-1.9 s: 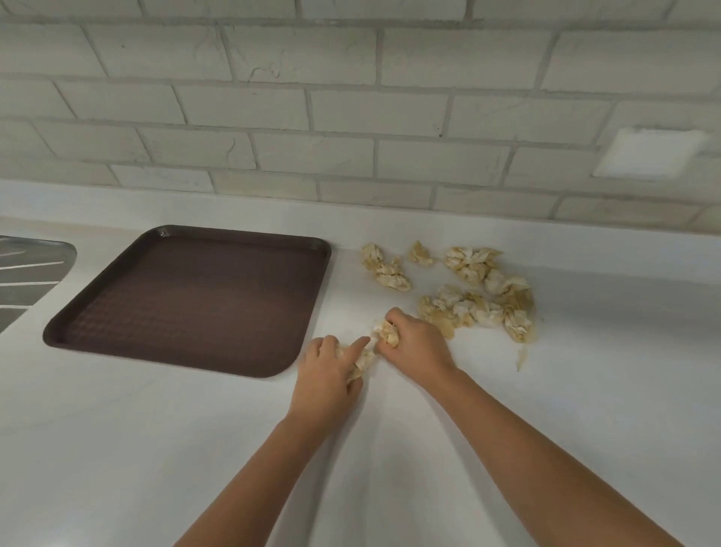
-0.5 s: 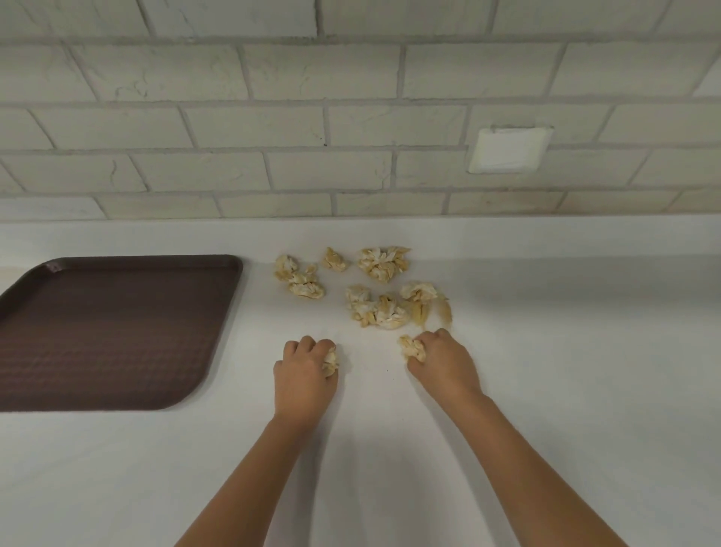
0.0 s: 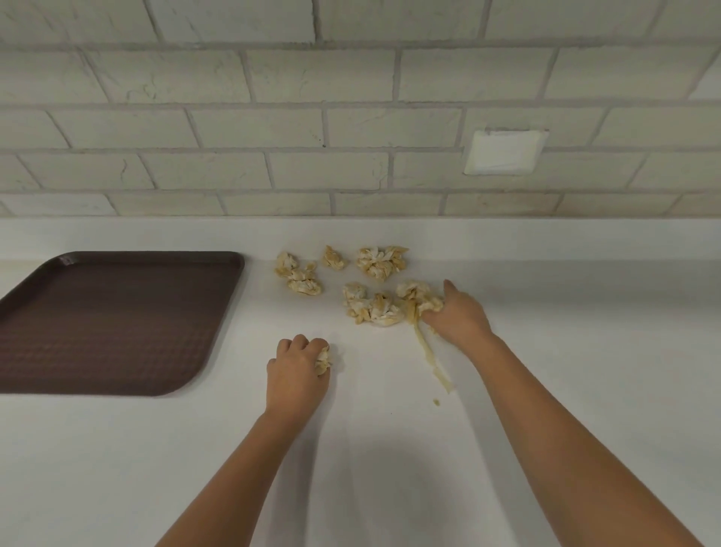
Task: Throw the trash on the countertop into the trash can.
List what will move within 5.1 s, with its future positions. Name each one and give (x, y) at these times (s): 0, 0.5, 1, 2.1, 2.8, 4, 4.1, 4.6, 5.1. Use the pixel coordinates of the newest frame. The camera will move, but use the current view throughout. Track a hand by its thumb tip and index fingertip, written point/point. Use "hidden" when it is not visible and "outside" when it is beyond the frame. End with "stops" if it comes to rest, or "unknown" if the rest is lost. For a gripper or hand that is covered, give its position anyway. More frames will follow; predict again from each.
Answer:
crumpled stained tissue: (322, 361) (319, 388) (541, 502) outside hidden hidden hidden hidden hidden
crumpled stained tissue: (431, 306) (473, 344) (657, 540) outside hidden hidden hidden hidden hidden
left hand: (314, 371)/(322, 354) (319, 400)/(321, 383) (572, 506)/(581, 494) outside outside outside outside outside outside
right hand: (426, 312)/(445, 288) (461, 347)/(472, 349) (644, 502)/(621, 485) outside outside outside outside outside outside

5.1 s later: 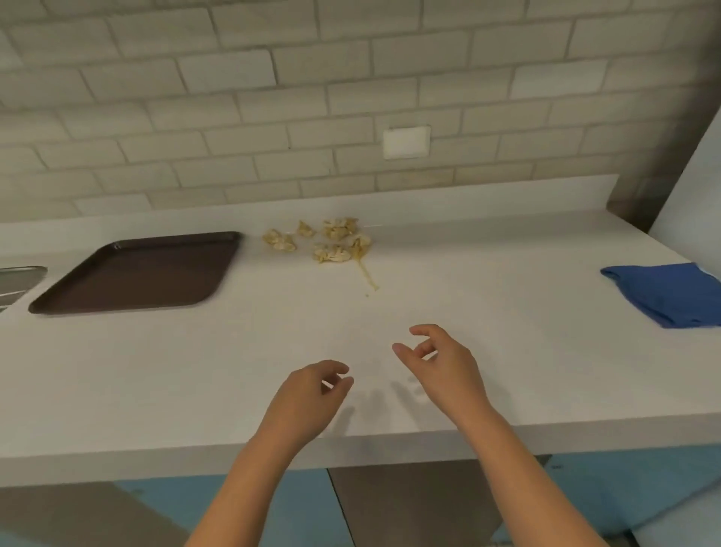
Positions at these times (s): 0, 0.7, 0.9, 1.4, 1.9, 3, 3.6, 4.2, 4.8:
wad of stained tissues: (332, 254) (332, 254) (333, 257) (337, 265) hidden (291, 271) (282, 244) (314, 246) (305, 276)
large crumpled stained tissue: (340, 228) (340, 228) (340, 228) (340, 228) (340, 228) (331, 230) (345, 250) (336, 241) (347, 265)
left hand: (350, 374)/(352, 364) (313, 274)/(315, 276) (326, 252)/(323, 251) (336, 255)/(336, 255) (311, 267)/(312, 266) (289, 262)/(289, 251) (278, 234)/(278, 232) (311, 229)/(309, 229) (297, 266)/(298, 265)
right hand: (396, 341)/(409, 327) (358, 284)/(365, 274) (370, 288)/(364, 284) (367, 252)/(366, 254) (350, 258)/(349, 254) (328, 233)/(327, 219) (335, 241)/(342, 242) (324, 235)/(337, 236) (337, 259)/(345, 255)

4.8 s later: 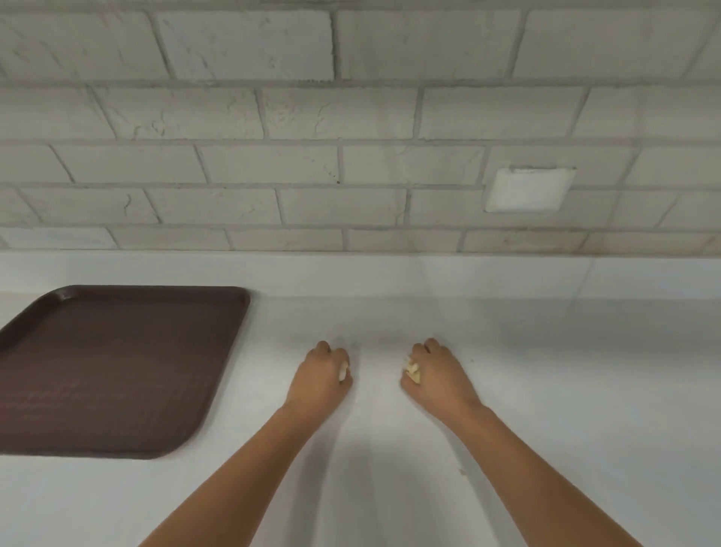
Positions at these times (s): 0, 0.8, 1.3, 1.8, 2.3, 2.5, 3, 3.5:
wad of stained tissues: (344, 370) outside outside outside hidden hidden hidden hidden
large crumpled stained tissue: (412, 369) outside outside outside hidden hidden hidden hidden
left hand: (339, 373)/(340, 370) outside outside outside outside outside outside outside
right hand: (404, 371)/(412, 357) outside outside outside outside outside outside outside

